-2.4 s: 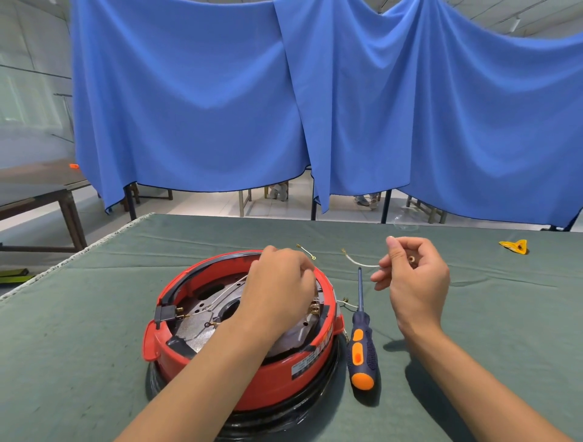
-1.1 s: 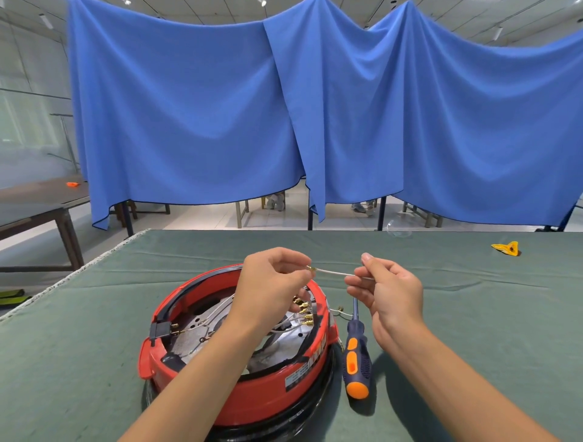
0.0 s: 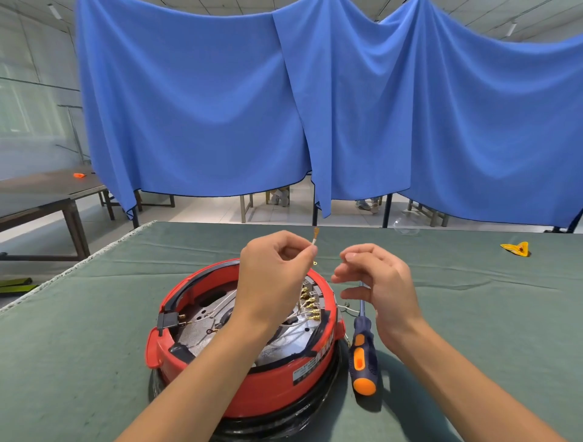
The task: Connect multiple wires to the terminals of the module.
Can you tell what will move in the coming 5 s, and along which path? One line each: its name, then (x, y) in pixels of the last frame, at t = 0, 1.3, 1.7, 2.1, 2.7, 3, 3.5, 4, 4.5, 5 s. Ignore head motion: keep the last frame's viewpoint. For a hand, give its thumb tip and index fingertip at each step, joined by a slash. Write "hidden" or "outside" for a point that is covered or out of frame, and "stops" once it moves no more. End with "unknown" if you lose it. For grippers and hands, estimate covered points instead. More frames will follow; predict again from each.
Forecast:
round red and black appliance base: (246, 344) (246, 344) (246, 344) (250, 343) (289, 368) (290, 364) (287, 366) (290, 362) (273, 374) (273, 374)
white wire with brass terminals: (312, 248) (314, 280) (317, 292) (262, 311) (267, 323) (269, 323) (272, 338) (262, 308) (250, 322) (240, 306)
left hand: (315, 246)/(318, 254) (288, 251)/(296, 259) (212, 261)/(211, 269) (195, 300)/(184, 290) (227, 297)/(236, 285) (220, 292)/(231, 286) (219, 292)/(230, 289) (220, 292)/(229, 291) (210, 272)/(216, 285) (212, 280)/(217, 289)
right hand: (346, 257)/(339, 258) (343, 250)/(343, 254) (319, 258)/(322, 259) (255, 268)/(255, 262) (239, 292)/(233, 295) (237, 303)/(234, 310) (233, 311)/(231, 313) (241, 283)/(239, 272) (220, 287)/(208, 287) (213, 288)/(211, 293)

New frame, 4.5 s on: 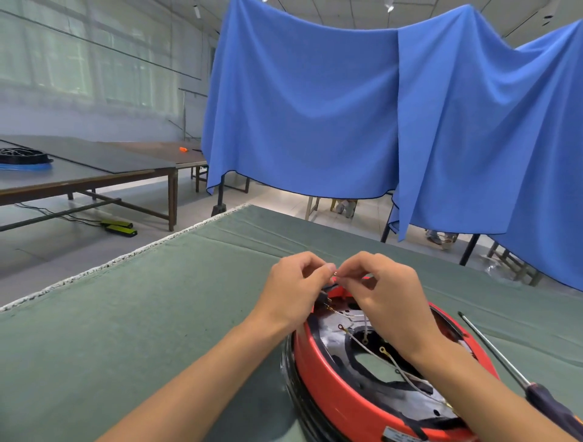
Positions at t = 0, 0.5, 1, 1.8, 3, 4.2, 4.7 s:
round red and black appliance base: (390, 369) (390, 369) (388, 371) (389, 369) (389, 374) (354, 332) (352, 331)
white wire with brass terminals: (363, 319) (357, 302) (347, 306) (346, 315) (346, 308) (365, 290) (365, 290)
left hand: (332, 265)/(335, 277) (334, 271)/(337, 281) (324, 273)/(333, 271) (308, 284)/(323, 277) (326, 301)/(330, 283) (366, 286)/(362, 272) (367, 286)/(357, 296)
right hand: (339, 280)/(334, 277) (336, 279)/(335, 283) (339, 292)/(337, 296) (334, 298)/(333, 301) (346, 274)/(346, 282) (402, 272)/(403, 280) (401, 282)/(404, 283)

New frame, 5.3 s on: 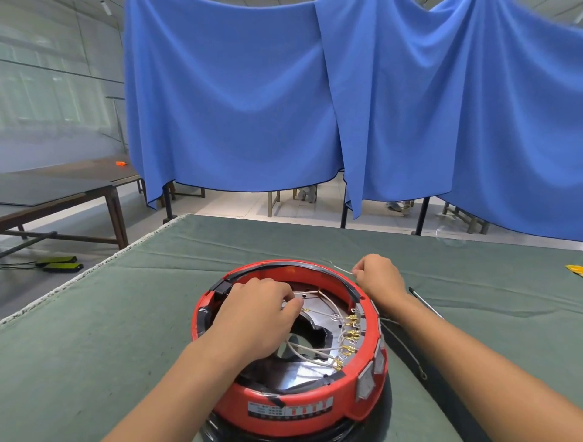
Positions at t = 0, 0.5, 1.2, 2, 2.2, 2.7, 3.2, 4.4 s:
white wire with brass terminals: (344, 271) (314, 263) (291, 294) (292, 311) (291, 310) (238, 305) (219, 308) (206, 305)
left hand: (300, 289)/(294, 298) (279, 258)/(288, 266) (291, 263)/(291, 271) (283, 266)/(288, 272) (270, 261)/(279, 269) (222, 275)/(234, 276) (220, 280)/(226, 275) (217, 278)/(225, 276)
right hand: (366, 276)/(363, 288) (333, 259)/(330, 264) (311, 283)/(298, 284) (283, 275)/(285, 281) (283, 273)/(283, 280) (261, 289)/(261, 297) (242, 285)/(239, 294) (238, 288)/(238, 295)

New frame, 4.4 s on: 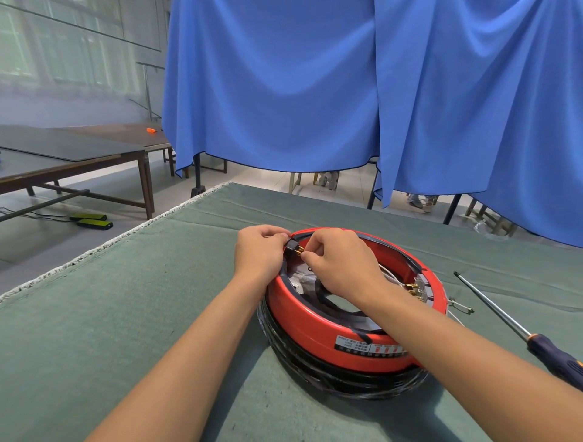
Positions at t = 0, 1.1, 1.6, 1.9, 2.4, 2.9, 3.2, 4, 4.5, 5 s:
round red and black appliance base: (351, 310) (355, 308) (326, 319) (327, 317) (333, 318) (336, 321) stops
white wire with brass terminals: (303, 251) (353, 282) (353, 282) (353, 282) (353, 282) (353, 282) (353, 282) (353, 282) (353, 282) hidden
branched white wire with several brass connectors: (458, 309) (458, 309) (458, 309) (448, 310) (434, 267) (405, 242) (384, 229) (418, 249) (403, 246) (390, 251)
left hand: (283, 238)/(294, 235) (325, 222)/(332, 225) (416, 255)/(418, 264) (409, 267)/(407, 273) (400, 253)/(408, 265) (393, 230)/(407, 245) (365, 221)/(381, 233) (423, 248)/(434, 251) (379, 221)/(378, 226) (380, 220)/(382, 223)
right hand: (305, 248)/(304, 254) (414, 242)/(407, 241) (389, 267)/(378, 259) (435, 271)/(431, 279) (431, 268)/(439, 280) (404, 256)/(418, 256) (445, 233)/(445, 239) (436, 227)/(414, 258) (423, 243)/(416, 255) (407, 254)/(399, 265)

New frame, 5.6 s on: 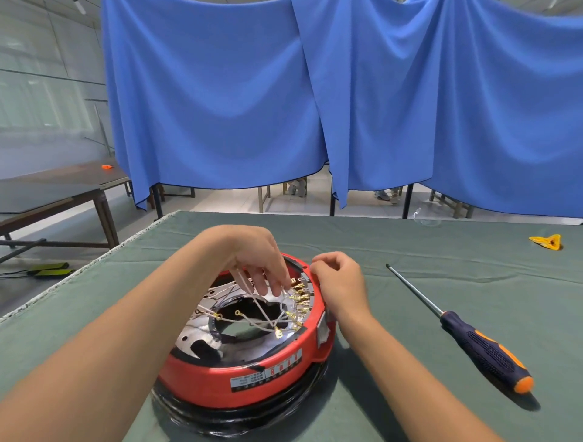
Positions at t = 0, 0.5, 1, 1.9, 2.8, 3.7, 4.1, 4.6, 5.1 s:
branched white wire with several brass connectors: (269, 312) (280, 302) (282, 308) (287, 306) (285, 295) (286, 301) (285, 302) (284, 303) (281, 306)
left hand: (290, 283)/(288, 288) (287, 289)/(287, 297) (288, 285)/(288, 292) (295, 285)/(293, 291) (292, 262)/(291, 272) (297, 283)/(297, 287) stops
right hand: (312, 263)/(309, 261) (310, 264)/(305, 269) (308, 268)/(305, 273) (306, 267)/(306, 273) (305, 267)/(305, 273) (306, 267)/(305, 273) (306, 266)/(306, 274) (310, 265)/(303, 278) (312, 265)/(305, 280)

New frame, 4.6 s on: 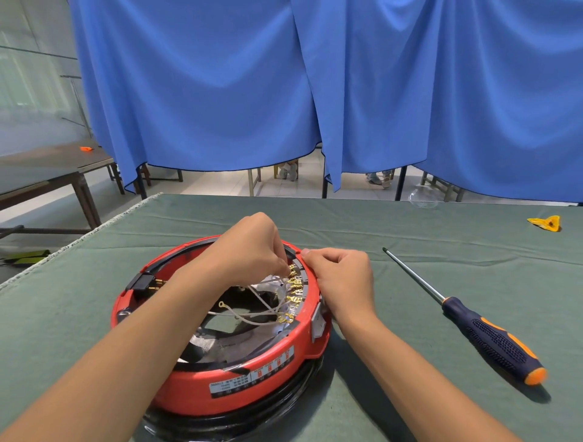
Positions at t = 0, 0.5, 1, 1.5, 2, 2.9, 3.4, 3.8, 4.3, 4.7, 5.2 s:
branched white wire with several brass connectors: (273, 293) (271, 297) (271, 302) (272, 307) (269, 299) (271, 299) (270, 300) (270, 300) (274, 304) (280, 307) (276, 302)
left hand: (290, 269)/(287, 273) (288, 266)/(289, 270) (281, 265)/(287, 271) (288, 281)/(290, 284) (281, 277)/(286, 279) (280, 272)/(284, 279) (282, 274)/(286, 280) (280, 274)/(282, 280) (280, 273)/(285, 282) (280, 272)/(288, 283) (284, 275)/(295, 276)

